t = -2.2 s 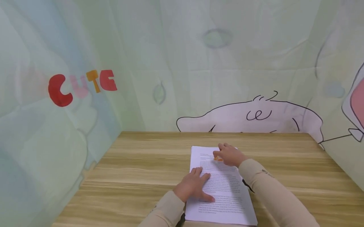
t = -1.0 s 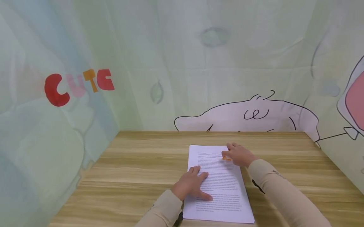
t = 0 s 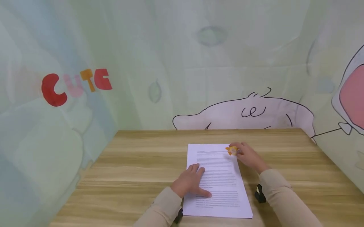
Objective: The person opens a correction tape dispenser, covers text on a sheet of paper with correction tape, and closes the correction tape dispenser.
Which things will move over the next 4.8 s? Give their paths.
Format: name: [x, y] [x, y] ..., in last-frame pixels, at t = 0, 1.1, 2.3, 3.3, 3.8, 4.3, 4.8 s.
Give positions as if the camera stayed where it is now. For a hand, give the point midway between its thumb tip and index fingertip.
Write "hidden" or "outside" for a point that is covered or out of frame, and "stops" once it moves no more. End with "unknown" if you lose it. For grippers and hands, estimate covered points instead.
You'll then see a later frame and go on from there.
orange correction tape dispenser: [232, 150] [218, 155] [202, 156] [201, 157] [202, 157] [206, 156] [210, 156]
right hand: [225, 149] [212, 154] [196, 153] [196, 155] [196, 155] [200, 155] [203, 155]

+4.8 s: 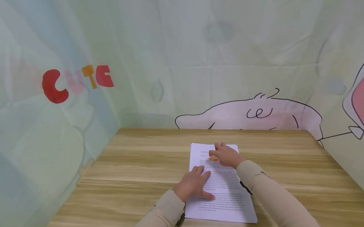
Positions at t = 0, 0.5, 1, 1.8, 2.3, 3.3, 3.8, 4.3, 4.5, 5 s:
orange correction tape dispenser: [214, 157] [217, 155] [233, 149] [233, 159] [231, 159] [230, 160] [234, 160] [239, 159] [239, 160] [243, 153]
right hand: [207, 156] [211, 152] [227, 148] [227, 157] [224, 158] [224, 158] [228, 158] [231, 159] [232, 159] [237, 152]

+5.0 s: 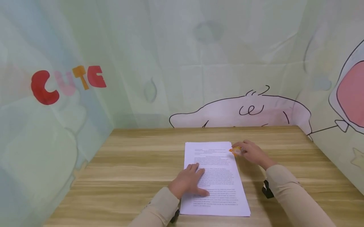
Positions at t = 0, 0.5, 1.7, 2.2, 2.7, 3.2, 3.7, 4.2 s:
orange correction tape dispenser: [235, 150] [229, 152] [201, 157] [199, 158] [198, 158] [198, 158] [200, 158] [206, 158]
right hand: [230, 149] [223, 151] [195, 155] [193, 155] [193, 157] [190, 158] [193, 158] [201, 158]

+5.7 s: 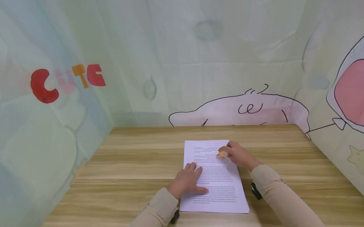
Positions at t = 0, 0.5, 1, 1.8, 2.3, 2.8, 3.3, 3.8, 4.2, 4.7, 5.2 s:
orange correction tape dispenser: [222, 154] [221, 156] [220, 157] [225, 157] [229, 157] [233, 157] [238, 151] [228, 156] [220, 157] [212, 158] [209, 158]
right hand: [216, 152] [214, 153] [214, 154] [219, 155] [223, 155] [226, 157] [233, 149] [223, 153] [213, 154] [206, 155] [203, 155]

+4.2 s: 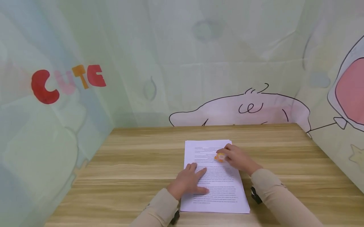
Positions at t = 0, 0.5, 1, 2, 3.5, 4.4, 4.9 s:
orange correction tape dispenser: [220, 157] [212, 158] [210, 157] [210, 158] [221, 157] [225, 153] [222, 157]
right hand: [214, 154] [206, 155] [203, 155] [204, 156] [214, 156] [219, 151] [216, 154]

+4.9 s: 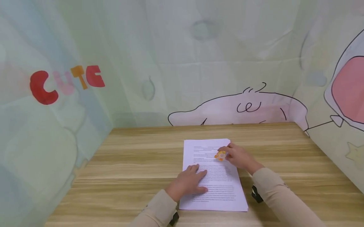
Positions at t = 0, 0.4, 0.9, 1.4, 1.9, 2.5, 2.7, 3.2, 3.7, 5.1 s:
orange correction tape dispenser: [220, 156] [213, 156] [201, 157] [198, 158] [198, 158] [200, 157] [203, 158] [207, 157] [211, 151] [221, 158]
right hand: [214, 153] [207, 154] [196, 154] [192, 155] [192, 156] [195, 156] [197, 156] [201, 156] [206, 148] [214, 156]

